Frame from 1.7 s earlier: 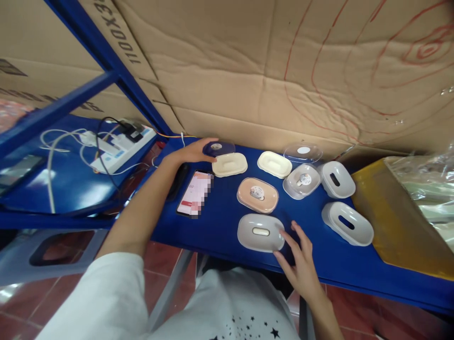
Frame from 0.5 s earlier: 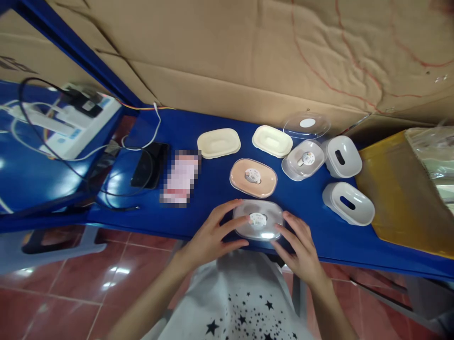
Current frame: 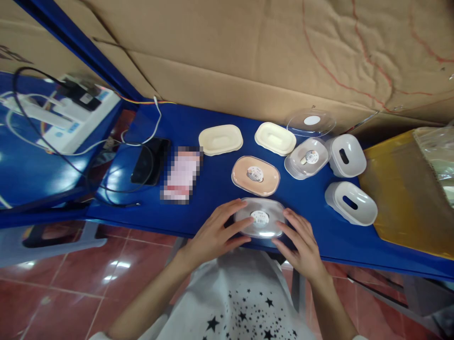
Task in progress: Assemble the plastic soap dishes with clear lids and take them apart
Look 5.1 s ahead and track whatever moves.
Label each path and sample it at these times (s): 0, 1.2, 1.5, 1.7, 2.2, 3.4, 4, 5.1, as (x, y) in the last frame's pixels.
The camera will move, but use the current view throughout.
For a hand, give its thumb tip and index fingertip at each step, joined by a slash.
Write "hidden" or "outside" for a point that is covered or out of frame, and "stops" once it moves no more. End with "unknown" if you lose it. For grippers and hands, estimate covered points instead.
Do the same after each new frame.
clear lid with sticker: (260, 218) (288, 195) (265, 170) stops
grey slotted soap tray: (260, 222) (287, 198) (265, 173) stops
cream soap dish base: (221, 140) (226, 140) (228, 139) (220, 134) (227, 136) (267, 223) (263, 221) (259, 230)
grey slotted soap tray: (351, 203) (351, 203) (351, 203) (351, 203) (351, 203) (335, 203) (307, 201) (262, 215)
left hand: (248, 237)/(254, 220) (220, 155)/(223, 129) (220, 151)/(220, 126) (220, 155)/(220, 134) (224, 144)/(221, 129) (256, 238)/(269, 217) (247, 232)/(262, 213) (247, 231)/(252, 210)
right hand: (276, 237)/(275, 224) (286, 226)/(283, 213) (290, 235)/(286, 224) (287, 239)/(280, 232) (345, 219)/(359, 206) (329, 225)/(336, 206) (308, 218)/(320, 189) (261, 233)/(266, 208)

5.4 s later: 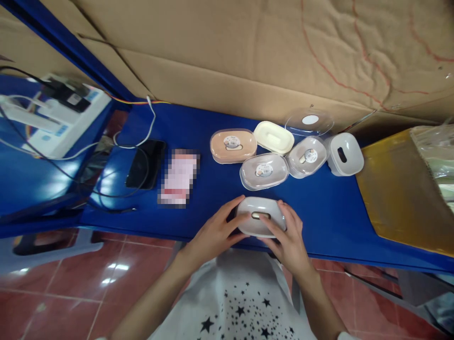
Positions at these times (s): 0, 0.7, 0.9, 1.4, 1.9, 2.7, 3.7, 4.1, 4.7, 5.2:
grey slotted soap tray: (261, 216) (261, 220) (261, 222) (261, 218) (271, 222) (272, 226) (262, 218) (252, 220) (227, 190) (227, 189)
clear lid with sticker: (309, 121) (309, 121) (309, 121) (310, 130) (282, 218) (276, 227) (265, 217) (253, 218) (228, 187) (228, 187)
grey slotted soap tray: (307, 158) (307, 158) (307, 158) (307, 158) (307, 158) (307, 158) (307, 158) (307, 158) (310, 163) (314, 200)
clear lid with sticker: (309, 156) (309, 156) (309, 156) (309, 156) (309, 156) (309, 156) (309, 156) (309, 156) (312, 160) (315, 197)
left hand: (244, 231)/(251, 216) (245, 233)/(251, 216) (241, 230)/(251, 215) (242, 226)/(252, 211) (257, 238)/(259, 204) (258, 242)/(272, 209) (254, 237)/(260, 201) (243, 234)/(246, 201) (221, 204)/(215, 183) (228, 219)/(233, 212)
right hand: (264, 233)/(260, 217) (288, 217)/(285, 199) (322, 146)/(322, 124) (322, 132)/(318, 127) (288, 231)/(283, 234) (271, 250)/(262, 252) (268, 237)/(264, 222) (256, 237)/(250, 221) (301, 187)/(305, 166) (332, 171)/(334, 159)

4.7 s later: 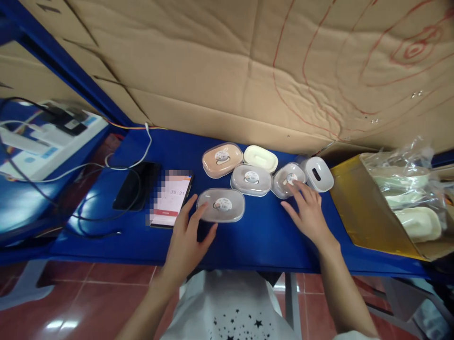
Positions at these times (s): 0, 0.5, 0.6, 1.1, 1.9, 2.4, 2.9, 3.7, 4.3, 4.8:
cream soap dish base: (260, 159) (260, 159) (260, 159) (260, 159) (260, 159) (260, 159) (259, 156) (282, 249) (280, 243) (280, 243)
grey slotted soap tray: (319, 174) (320, 173) (317, 180) (296, 181) (296, 181) (296, 181) (296, 181) (296, 181) (297, 180) (328, 200)
clear lid with sticker: (304, 164) (304, 164) (304, 164) (309, 165) (321, 220) (261, 237) (240, 241) (228, 240) (217, 238) (216, 233)
grey slotted soap tray: (289, 181) (292, 210) (292, 210) (292, 210) (291, 205) stops
clear lid with sticker: (291, 178) (292, 208) (292, 208) (292, 208) (292, 202) stops
left hand: (213, 221)/(208, 201) (219, 237)/(225, 229) (227, 244)/(236, 239) (266, 259)/(281, 250) (275, 243)/(287, 226) (260, 259)/(272, 240) (232, 257)/(240, 243) (222, 255)/(222, 237) (225, 261)/(236, 258) (251, 246)/(261, 245)
right hand: (285, 202)/(287, 184) (309, 187)/(310, 177) (311, 194)/(310, 185) (308, 172)/(309, 162) (312, 232)/(320, 212) (267, 256)/(263, 233) (259, 167)/(264, 154) (289, 271)/(287, 261) (302, 188)/(297, 178) (329, 218)/(334, 208)

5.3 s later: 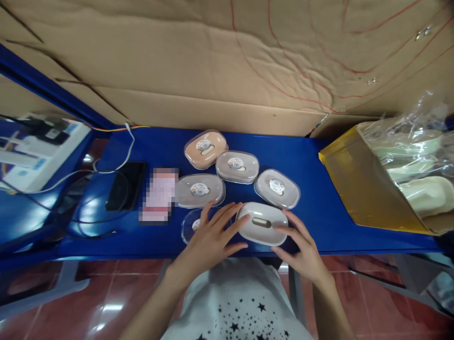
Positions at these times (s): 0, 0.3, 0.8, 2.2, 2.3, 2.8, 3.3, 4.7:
grey slotted soap tray: (200, 191) (200, 191) (200, 191) (200, 191) (200, 191) (200, 191) (208, 195) (238, 191)
clear lid with sticker: (200, 189) (200, 189) (200, 189) (200, 189) (200, 189) (200, 189) (208, 192) (247, 173)
grey slotted soap tray: (262, 223) (258, 221) (257, 220) (259, 219) (258, 218) (264, 204) (285, 170) (280, 166)
clear lid with sticker: (196, 226) (196, 226) (205, 225) (258, 216) (258, 215) (264, 201) (286, 166) (282, 163)
left hand: (247, 239)/(250, 216) (246, 233)/(249, 221) (201, 245)/(203, 225) (251, 237)/(255, 213) (251, 235)/(255, 213) (237, 226)/(242, 209) (205, 208)/(205, 189) (237, 206)/(238, 193)
right hand: (275, 244)/(274, 229) (272, 239)/(270, 226) (274, 236)/(267, 223) (271, 236)/(272, 212) (271, 235)/(273, 211) (275, 221)/(280, 198) (281, 189)/(300, 167) (247, 211)/(237, 201)

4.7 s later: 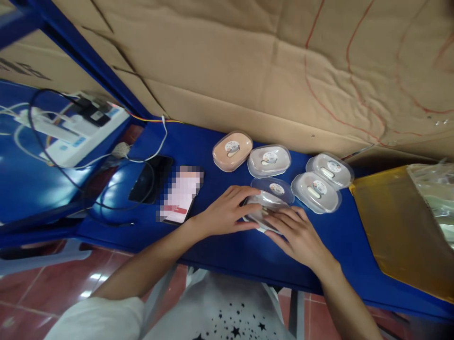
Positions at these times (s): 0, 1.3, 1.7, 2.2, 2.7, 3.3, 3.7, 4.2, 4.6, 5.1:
clear lid with sticker: (270, 160) (270, 160) (271, 163) (296, 155) (301, 156) stops
grey slotted soap tray: (270, 162) (270, 162) (270, 162) (270, 162) (272, 170) (273, 168) (276, 161) (281, 160) stops
cream soap dish base: hidden (262, 250) (262, 250) (262, 250) (262, 250) (262, 250) (262, 250) (262, 250) (266, 258) (249, 218)
grey slotted soap tray: (316, 194) (316, 194) (316, 194) (316, 194) (316, 194) (316, 194) (316, 194) (316, 194) (315, 192) (327, 207)
clear lid with sticker: (317, 190) (317, 190) (317, 190) (317, 190) (317, 190) (317, 190) (317, 190) (317, 190) (318, 190) (342, 203)
peach slotted soap tray: (232, 152) (232, 152) (239, 157) (237, 156) (239, 155) (246, 155) (246, 155) (238, 151) (237, 154) (237, 154)
clear lid with sticker: (232, 147) (224, 148) (222, 148) (208, 143) stops
cream soap dish base: hidden hidden hidden hidden (247, 164) (252, 165) (251, 166) (236, 177) stops
left hand: (257, 224)/(260, 210) (228, 162)/(221, 146) (245, 176)/(243, 157) (241, 170)/(240, 159) (235, 163)/(237, 153) (237, 164)/(240, 162) (234, 161)/(238, 163) (236, 164)/(238, 154) (270, 257)/(279, 236) (256, 231)/(264, 218)
right hand: (267, 232)/(259, 219) (282, 207)/(270, 198) (281, 175)/(268, 154) (298, 160)/(289, 151) (274, 179)/(265, 173) (273, 179)/(264, 175) (282, 165)/(270, 161) (298, 157)/(286, 154) (308, 201)/(311, 176) (337, 207)/(335, 192)

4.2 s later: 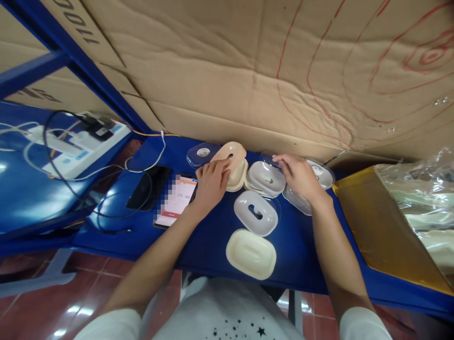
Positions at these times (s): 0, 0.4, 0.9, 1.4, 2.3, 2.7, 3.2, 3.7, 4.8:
cream soap dish base: (251, 254) (257, 255) (242, 220) stops
cream soap dish base: hidden hidden (309, 209) (301, 211) (286, 214) (277, 220) (278, 229) (274, 236) (285, 220)
grey slotted soap tray: (297, 198) (300, 193) (311, 206) (294, 213) (300, 211) (307, 211) (311, 209) stops
clear lid with sticker: (297, 196) (300, 188) (321, 198) (325, 207) (323, 215) stops
grey slotted soap tray: (319, 175) (319, 175) (319, 175) (319, 175) (319, 175) (319, 175) (312, 173) (304, 176) (304, 174)
clear lid with sticker: (319, 171) (319, 171) (319, 171) (319, 171) (319, 171) (319, 171) (314, 170) (309, 173) hidden
left hand: (228, 171)/(230, 162) (262, 255)/(269, 233) (249, 232)/(256, 219) (286, 257)/(296, 246) (264, 252)/(272, 253) (267, 256)/(274, 256) (268, 261)/(274, 264) (270, 267)/(275, 268) (281, 270)/(282, 270)
right hand: (282, 162)/(272, 160) (296, 203)/(297, 179) (320, 205)/(318, 192) (315, 213)/(324, 199) (292, 224)/(296, 210) (326, 225)/(322, 215) (318, 184)/(321, 169) (300, 182)/(309, 167) (297, 179)/(301, 175)

